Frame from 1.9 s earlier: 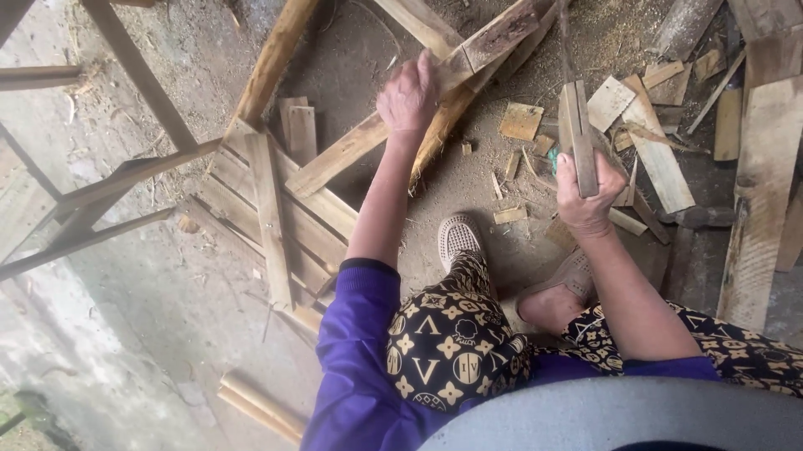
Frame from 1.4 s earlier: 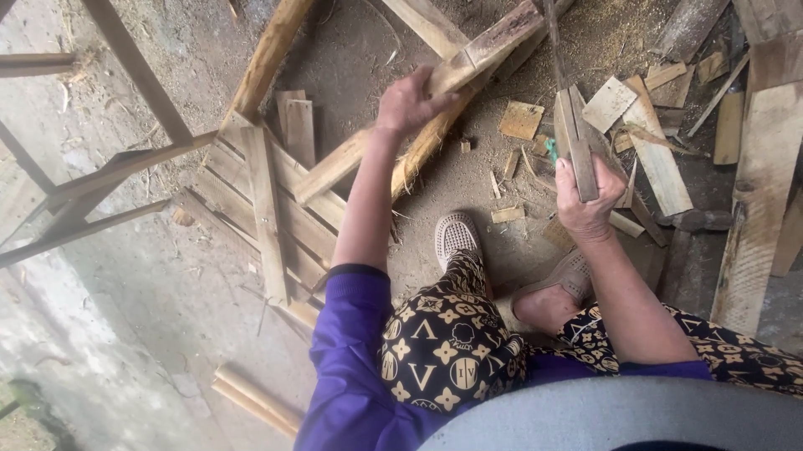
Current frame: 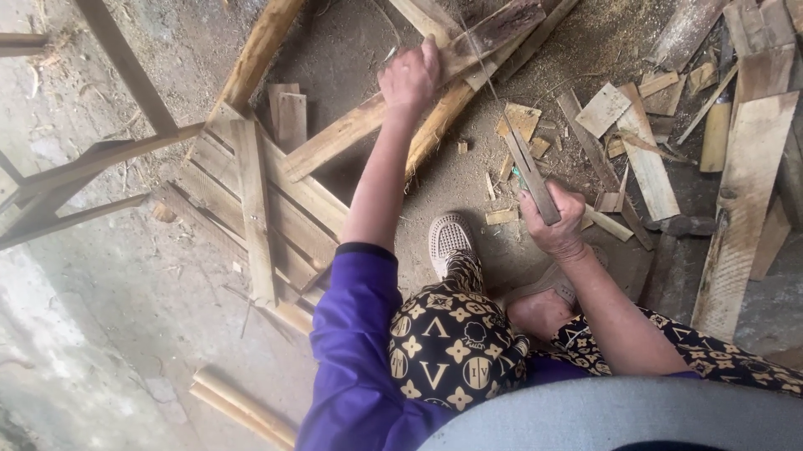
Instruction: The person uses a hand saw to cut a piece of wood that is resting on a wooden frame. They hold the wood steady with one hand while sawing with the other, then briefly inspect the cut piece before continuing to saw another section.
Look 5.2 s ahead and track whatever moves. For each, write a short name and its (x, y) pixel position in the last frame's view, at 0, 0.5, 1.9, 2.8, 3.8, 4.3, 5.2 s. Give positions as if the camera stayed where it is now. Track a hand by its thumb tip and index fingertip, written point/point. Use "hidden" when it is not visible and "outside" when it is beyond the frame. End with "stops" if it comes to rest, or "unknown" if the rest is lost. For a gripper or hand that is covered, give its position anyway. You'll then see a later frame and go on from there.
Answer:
hand saw with wooden handle: (506, 118) (510, 115) (484, 103) (458, 130) (457, 144) (464, 151) (469, 170)
wooden plank with a dark end: (412, 90) (408, 98) (392, 96) (354, 118) (353, 121) (356, 130) (373, 148)
left hand: (434, 39)/(426, 62) (440, 40)/(435, 68) (403, 46)/(409, 84) (360, 69)/(369, 105) (355, 72)/(371, 109) (350, 76)/(370, 110) (379, 104)/(385, 123)
right hand: (523, 190)/(534, 210) (532, 193)/(536, 206) (517, 176)/(523, 180) (497, 195)/(506, 201) (492, 207)/(492, 221) (514, 217)/(524, 231) (516, 242)/(514, 212)

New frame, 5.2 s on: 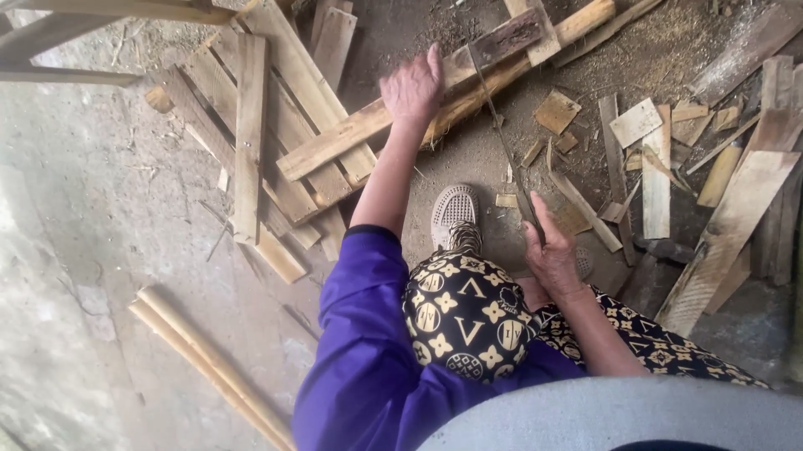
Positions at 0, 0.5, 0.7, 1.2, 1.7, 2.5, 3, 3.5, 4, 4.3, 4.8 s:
hand saw with wooden handle: (504, 143) (497, 133) (495, 123) (503, 126) (503, 130) (508, 117) (502, 113) (501, 112) (496, 109) stops
left hand: (436, 50)/(428, 76) (432, 51)/(430, 90) (419, 38)/(424, 80) (432, 45)/(429, 88) (454, 79)/(432, 81) (417, 79)/(433, 64) (431, 83)/(435, 84) (421, 80)/(429, 90) stops
right hand: (528, 225)/(536, 194) (527, 223)/(529, 191) (522, 200)/(523, 166) (540, 222)/(549, 186) (535, 224)/(542, 192) (550, 214)/(555, 185) (532, 185)/(540, 156) (528, 180)/(537, 154) (522, 175)/(532, 147) (519, 167)/(525, 140) (518, 180)/(522, 151)

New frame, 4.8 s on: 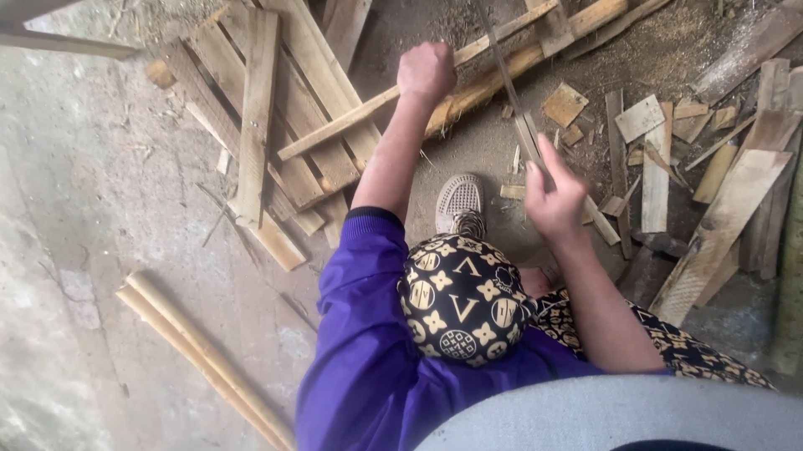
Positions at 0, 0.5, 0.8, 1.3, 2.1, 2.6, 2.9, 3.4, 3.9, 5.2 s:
hand saw with wooden handle: (513, 98) (519, 105) (513, 137) (516, 134) (511, 94) (520, 111) (511, 88) (512, 101) (517, 123) (538, 134)
wooden plank with a dark end: (419, 80) (420, 81) (413, 90) (415, 87) (421, 81) (422, 72) (419, 75) (422, 89) (401, 88) (427, 99)
left hand: (437, 73)/(442, 82) (435, 73)/(444, 82) (433, 67)/(437, 70) (430, 66)/(438, 76) (434, 78)/(441, 80) (435, 74)/(440, 74) (438, 73)/(440, 78) (438, 77)/(443, 80) (430, 61)/(429, 58) (444, 87)/(447, 80)
right hand: (535, 170)/(540, 141) (539, 175)/(544, 146) (543, 207)/(550, 179) (543, 217)/(552, 191) (525, 172)/(533, 142) (529, 193)/(540, 163) (529, 158)/(535, 127) (532, 165)/(538, 134) (543, 206)/(548, 172) (577, 229)/(589, 200)

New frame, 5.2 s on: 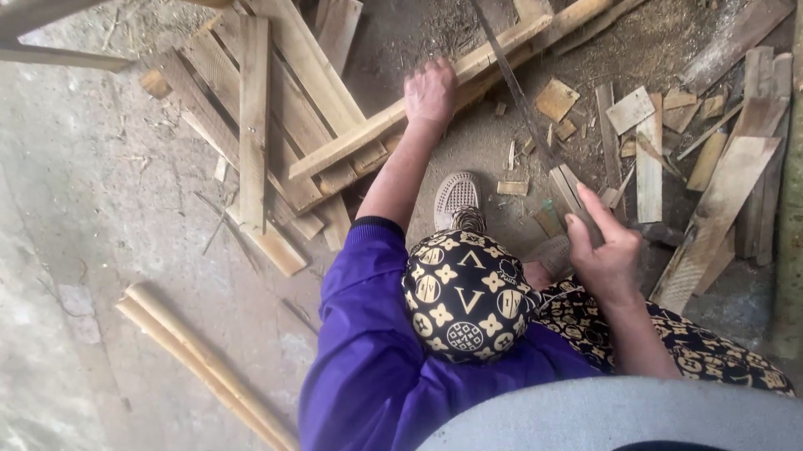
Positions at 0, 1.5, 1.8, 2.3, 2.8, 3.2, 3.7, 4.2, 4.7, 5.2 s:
hand saw with wooden handle: (533, 128) (516, 79) (517, 132) (523, 130) (524, 135) (509, 126) (509, 131) (507, 129) (513, 118) (529, 114)
wooden plank with a dark end: (422, 98) (419, 81) (418, 93) (419, 88) (419, 91) (414, 93) (412, 102) (407, 89) (399, 87) (387, 75)
left hand: (438, 85)/(441, 78) (434, 77)/(442, 81) (436, 76)/(440, 81) (434, 78)/(439, 89) (437, 77)/(436, 85) (440, 77)/(436, 83) (433, 83)/(439, 83) (428, 76)/(433, 78) (432, 86)/(423, 83) (416, 57)/(421, 63)
right hand: (575, 220)/(586, 190) (544, 149)/(544, 122) (551, 205)/(559, 175) (548, 215)/(560, 186) (552, 216)/(565, 186) (534, 185)/(542, 156) (538, 194)/(544, 168) (533, 193)/(541, 166) (550, 203)/(557, 174) (560, 203)/(574, 176)

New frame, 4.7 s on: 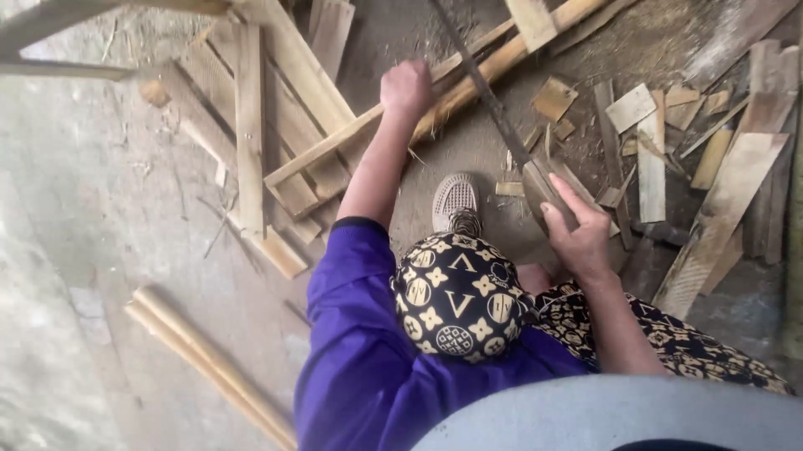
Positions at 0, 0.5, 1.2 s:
hand saw with wooden handle: (504, 128) (520, 123) (506, 115)
left hand: (426, 100)/(417, 97) (409, 73)/(414, 78) (425, 93)/(431, 94)
right hand: (546, 210)/(551, 181) (556, 210)/(569, 182) (537, 197)/(541, 159)

